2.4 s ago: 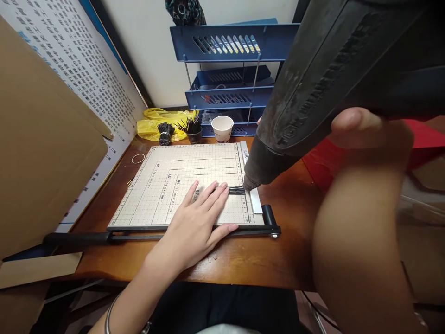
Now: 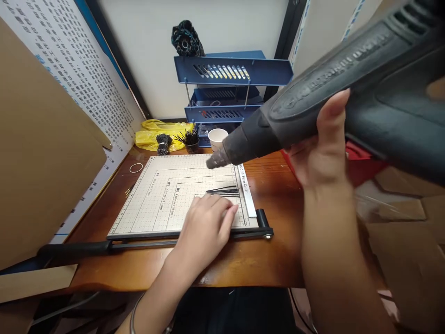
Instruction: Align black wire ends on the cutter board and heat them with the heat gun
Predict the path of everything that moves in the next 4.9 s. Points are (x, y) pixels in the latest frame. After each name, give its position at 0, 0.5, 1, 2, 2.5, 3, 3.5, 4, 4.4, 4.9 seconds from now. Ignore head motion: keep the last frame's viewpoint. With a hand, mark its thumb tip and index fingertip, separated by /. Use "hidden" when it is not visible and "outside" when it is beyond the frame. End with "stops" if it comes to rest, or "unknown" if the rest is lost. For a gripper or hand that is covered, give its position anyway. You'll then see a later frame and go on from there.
black heat gun: (341, 97) (292, 131) (311, 140) (318, 153) (304, 154) stops
small bunch of black wires: (223, 191) (223, 191) (223, 191) (228, 195) (222, 178) (227, 172) (224, 179) (229, 183) (228, 185) (229, 190)
right hand: (330, 87)/(306, 102) (356, 113)/(300, 126) (336, 145)/(309, 140) (322, 163)/(297, 154) (267, 166)/(255, 164) (220, 165)/(233, 181) (224, 173)/(227, 172) (222, 174)/(234, 177) (224, 172)/(232, 178) (228, 172)/(230, 177)

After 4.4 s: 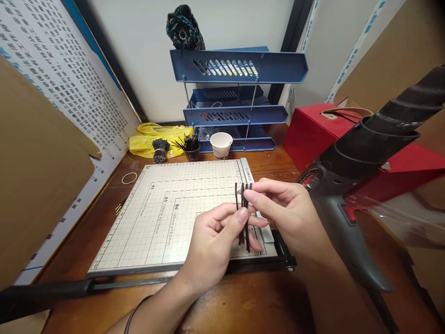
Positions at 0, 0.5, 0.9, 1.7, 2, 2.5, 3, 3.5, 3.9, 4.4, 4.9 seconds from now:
small bunch of black wires: (244, 213) (245, 219) (248, 219) (231, 204) (224, 203) (230, 208) (234, 214) (234, 214) (233, 215) (228, 200) (229, 160)
single black wire: hidden hidden hidden (256, 199) (303, 182) (252, 223) hidden hidden hidden (260, 205) (267, 198)
left hand: (255, 208)/(264, 224) (257, 216)/(268, 231) (258, 220)/(264, 231) (245, 204)/(244, 212) (240, 199)/(238, 205) (243, 205)/(247, 217) (247, 205)/(263, 223) (251, 209)/(255, 237) (244, 205)/(251, 225) (238, 198)/(247, 212) (217, 165)/(216, 171)
right hand: (240, 198)/(248, 201) (245, 196)/(244, 199) (248, 196)/(245, 199) (273, 183)/(277, 186) (323, 157)/(324, 163) (232, 207)/(240, 195) (236, 206)/(243, 203) (237, 205)/(242, 212) (236, 204)/(249, 220) (251, 181)/(242, 184) (261, 171)/(252, 175)

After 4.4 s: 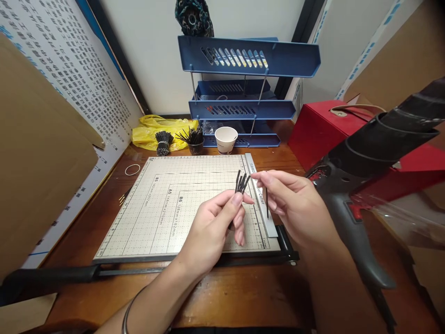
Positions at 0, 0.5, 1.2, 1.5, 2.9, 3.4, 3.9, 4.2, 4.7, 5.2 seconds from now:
small bunch of black wires: (240, 190) (236, 156) (233, 136) hidden hidden hidden hidden hidden hidden hidden
single black wire: (267, 199) (274, 192) (268, 189) (264, 175) hidden hidden hidden hidden hidden hidden
bunch of black wires: hidden hidden hidden hidden hidden hidden hidden (176, 131) (215, 130) (229, 160)
left hand: (246, 190)/(253, 205) (223, 158)/(221, 164) (234, 130)/(226, 128) (239, 135)/(229, 135) unknown
right hand: (260, 174)/(249, 177) (270, 165)/(260, 168) (263, 167)/(255, 169) (271, 161)/(262, 162) (229, 141)/(230, 140) (230, 138)/(229, 148) (232, 133)/(231, 146) (231, 133)/(230, 147) (236, 112)/(226, 129) (218, 169)/(224, 179)

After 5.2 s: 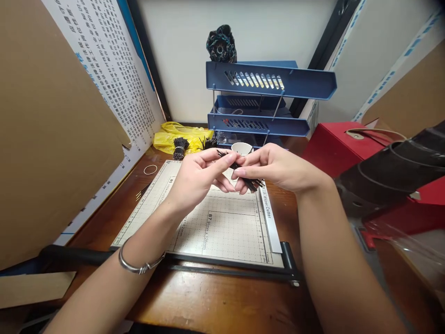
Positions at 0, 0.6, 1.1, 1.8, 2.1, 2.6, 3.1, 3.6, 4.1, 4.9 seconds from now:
bunch of black wires: (241, 172) (238, 197) (239, 208) (238, 210) (238, 212) stops
a few black wires: hidden hidden hidden hidden hidden (238, 194) (248, 183) (243, 185) (243, 189) (242, 184)
left hand: (241, 157)/(241, 161) (237, 188)/(235, 194) (236, 201)/(235, 204) (230, 198)/(231, 203) (231, 201)/(232, 204) (236, 195)/(238, 200) (233, 195)/(231, 191) (232, 201)/(232, 207) (236, 190)/(231, 191) (237, 181)/(236, 177)
right hand: (231, 178)/(235, 188) (235, 191)/(235, 197) (250, 196)/(244, 196) (248, 206)/(247, 205) (247, 208)/(246, 206) (248, 199)/(248, 203) (264, 193)/(266, 195) (257, 192)/(258, 199) (251, 196)/(252, 199) (248, 194)/(251, 191)

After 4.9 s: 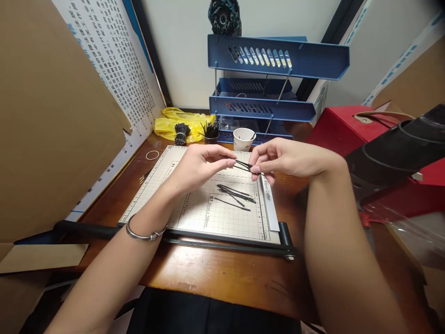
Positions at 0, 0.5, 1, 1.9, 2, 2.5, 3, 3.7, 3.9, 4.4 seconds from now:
a few black wires: (243, 166) (240, 167) (224, 152) (202, 125) (203, 128) hidden hidden hidden hidden hidden
left hand: (237, 163)/(237, 159) (240, 162)/(236, 166) (219, 145)/(214, 148) (197, 124)/(199, 122) (199, 126)/(200, 123) (201, 129)/(202, 125) (206, 133)/(206, 131) (223, 115)/(214, 105) (230, 111)/(228, 116) (234, 191)/(232, 195)
right hand: (248, 175)/(251, 173) (249, 173)/(250, 175) (242, 146)/(240, 149) (249, 129)/(246, 137) (250, 127)/(249, 135) (251, 129)/(248, 136) (251, 130)/(248, 136) (250, 132)/(246, 137) (251, 132)/(248, 142) (255, 194)/(252, 196)

